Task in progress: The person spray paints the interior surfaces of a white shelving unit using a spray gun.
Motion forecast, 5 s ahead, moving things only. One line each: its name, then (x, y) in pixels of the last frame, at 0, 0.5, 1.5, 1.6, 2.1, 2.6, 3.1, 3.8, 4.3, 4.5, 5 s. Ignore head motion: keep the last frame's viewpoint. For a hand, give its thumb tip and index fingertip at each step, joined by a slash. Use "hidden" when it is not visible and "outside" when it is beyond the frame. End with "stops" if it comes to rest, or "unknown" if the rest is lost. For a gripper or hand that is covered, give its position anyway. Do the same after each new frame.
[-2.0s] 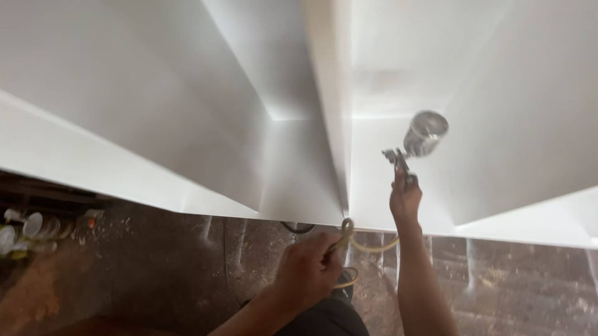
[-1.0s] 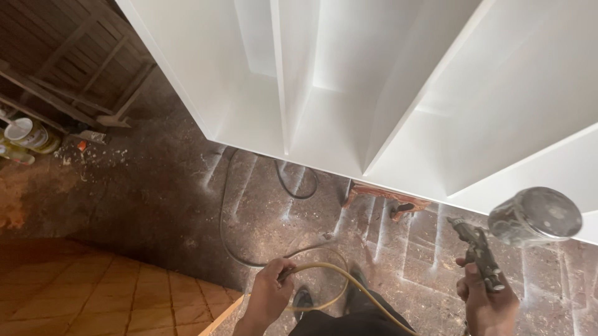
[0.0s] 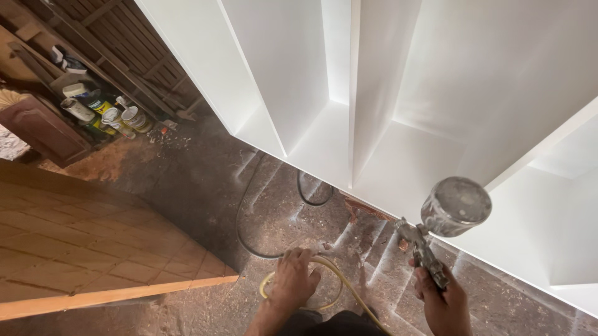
metal spray gun with paint cup: (429, 230) (441, 179) (410, 202) (406, 198) (405, 198) (432, 170) (519, 217) (442, 151) (449, 158) (449, 154) (462, 149)
yellow air hose: (329, 265) (296, 271) (289, 272) (289, 274) (309, 276) (332, 232) (338, 235) (372, 187) (369, 183) (371, 184) (374, 193)
left hand: (317, 275)/(312, 257) (399, 325)/(393, 304) (271, 269)/(268, 264) (272, 272)/(269, 266) (289, 277)/(284, 271) (310, 231)/(305, 230) (283, 229)/(278, 231) (363, 200)/(364, 184) (351, 189)/(345, 192) (344, 185)/(338, 187) (353, 182)/(345, 183)
right hand: (421, 274)/(413, 263) (415, 223)/(411, 208) (382, 240)/(397, 214) (381, 246)/(394, 212) (389, 243)/(390, 224) (416, 218)/(415, 200) (472, 244)/(474, 233) (423, 165)/(418, 175) (438, 172)/(427, 185) (448, 177)/(430, 183) (466, 166)/(438, 179)

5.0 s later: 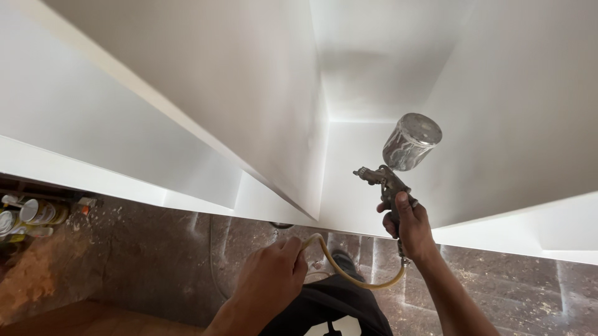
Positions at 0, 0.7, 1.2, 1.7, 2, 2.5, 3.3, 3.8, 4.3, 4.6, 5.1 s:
metal spray gun with paint cup: (394, 171) (397, 170) (399, 189) (335, 221) (310, 232) (244, 234) (270, 214) (194, 224) (183, 247) (193, 216) (250, 95)
yellow air hose: (329, 258) (328, 255) (312, 257) (245, 290) (226, 309) (241, 308) (240, 290) (196, 334) outside (126, 335) (225, 247)
left hand: (303, 257)/(296, 259) (302, 250)/(295, 252) (288, 248)/(284, 230) (240, 270)/(247, 259) (227, 278)/(237, 266) (241, 285)/(255, 264) (212, 288)/(206, 269) (184, 297)/(177, 274) (171, 306)/(177, 290) (188, 295)/(178, 277) (180, 276)/(184, 275)
right hand: (405, 191)/(385, 205) (407, 191)/(387, 206) (389, 224)/(387, 209) (318, 260)/(319, 249) (291, 277)/(297, 261) (257, 279)/(257, 258) (278, 259)/(279, 246) (211, 271)/(213, 257) (206, 291)/(212, 275) (188, 268)/(194, 262) (244, 122)/(252, 128)

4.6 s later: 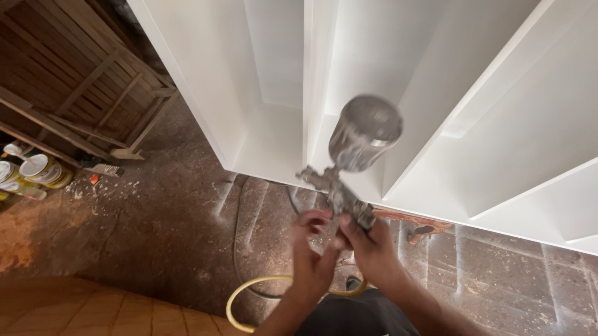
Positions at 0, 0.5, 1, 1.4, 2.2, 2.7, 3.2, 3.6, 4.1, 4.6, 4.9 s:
metal spray gun with paint cup: (346, 170) (461, 61) outside outside (381, 108) outside (425, 10) (397, 93) outside (413, 33) (387, 94)
yellow air hose: (271, 278) (311, 217) (314, 132) (341, 117) (359, 172) (323, 99) (331, 128) (355, 168) (301, 114) (328, 140) (354, 169)
left hand: (341, 243)/(326, 227) (267, 239)/(267, 239) (273, 209)/(265, 198) (319, 181)/(313, 172) (349, 186)/(343, 191) (295, 169)/(289, 162) (302, 180)/(296, 175) (330, 194)/(325, 187) (274, 197)/(274, 196) (303, 192)/(296, 183) (335, 189)/(329, 179)
right hand: (344, 217)/(332, 216) (466, 81)/(425, 95) outside/(432, 9) outside/(408, 16) (377, 110)/(371, 126) outside/(405, 0) (435, 20)/(405, 46) (398, 95)/(385, 115) outside (426, 47)/(396, 70) (392, 101)/(377, 119)

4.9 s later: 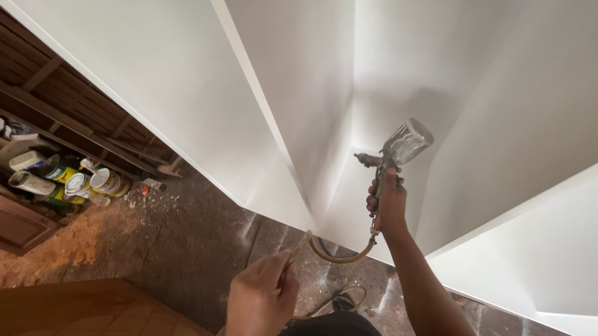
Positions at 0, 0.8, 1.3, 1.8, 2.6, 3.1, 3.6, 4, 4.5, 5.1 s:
metal spray gun with paint cup: (390, 159) (419, 75) (421, 106) (394, 193) (418, 104) (391, 191) (467, 71) (392, 183) (377, 218) (397, 165)
yellow air hose: (316, 249) (273, 194) (290, 208) (323, 265) (301, 212) (322, 272) (250, 178) (319, 269) (327, 285) (317, 245)
left hand: (288, 270)/(285, 257) (221, 264)/(219, 251) (244, 267)/(243, 254) (303, 265)/(300, 258) (262, 247)/(263, 232) (306, 248)/(300, 242) (206, 235)/(196, 217) (298, 253)/(297, 243) (321, 261)/(316, 260) (297, 239)/(295, 228)
right hand: (392, 168)/(376, 183) (428, 100)/(390, 121) (429, 128)/(394, 147) (391, 198)/(379, 214) (435, 133)/(393, 147) (393, 197)/(378, 213) (493, 122)/(414, 133) (400, 198)/(377, 212) (375, 225)/(367, 237) (403, 184)/(378, 200)

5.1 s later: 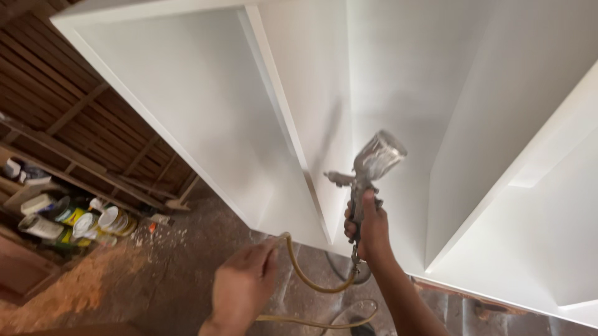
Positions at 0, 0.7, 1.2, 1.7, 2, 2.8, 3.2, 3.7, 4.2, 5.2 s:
metal spray gun with paint cup: (364, 175) (374, 140) (364, 218) (367, 206) (373, 103) (375, 167) (370, 206) (374, 147) (384, 57) (402, 62)
yellow air hose: (292, 259) (291, 241) (329, 299) (333, 293) (292, 217) (329, 232) (349, 283) (314, 240) (268, 174) (265, 180)
left hand: (272, 254)/(270, 243) (272, 250)/(270, 240) (316, 273)/(312, 274) (321, 256)/(317, 251) (284, 225)/(279, 211) (332, 259)/(327, 248) (337, 270)/(331, 264) (306, 251)/(303, 237) (256, 246)/(243, 228) (242, 244)/(236, 227)
right hand: (371, 192)/(351, 211) (391, 163)/(360, 178) (365, 226)/(355, 237) (368, 212)/(358, 224) (393, 122)/(361, 141) (384, 178)/(367, 194) (370, 211)/(364, 223) (379, 160)/(362, 177) (416, 58)/(362, 82) (429, 97)/(371, 116)

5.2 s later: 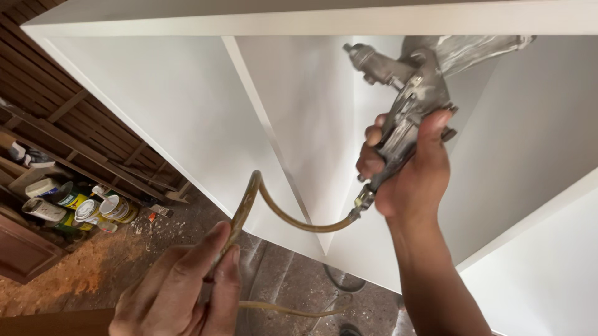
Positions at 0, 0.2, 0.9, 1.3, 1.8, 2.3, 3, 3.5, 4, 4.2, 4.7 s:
metal spray gun with paint cup: (422, 79) (404, 110) (386, 141) (386, 79) (385, 130) (384, 192) (410, 67) (389, 157) (419, 223) (441, 248) (410, 328)
yellow air hose: (262, 189) (294, 217) (313, 223) (272, 170) (314, 226) (339, 262) (302, 175) (329, 246) (332, 290) (334, 301) outside
left hand: (230, 253)/(226, 234) (270, 245)/(270, 234) (312, 243)/(308, 231) (262, 225)/(257, 211) (315, 251)/(312, 239) (340, 268)/(335, 259) (304, 240)/(295, 220) (334, 272)/(325, 250) (295, 293)/(289, 286) (306, 294)/(300, 280) outside
right hand: (448, 122)/(383, 133) (422, 139)/(381, 151) (392, 153)/(372, 171) (425, 54)/(378, 79) (390, 140)/(371, 158) (382, 196)/(374, 210) (432, 70)/(393, 93) (390, 165)/(379, 180) (411, 241)/(406, 235) (424, 270)/(420, 261) outside/(364, 333)

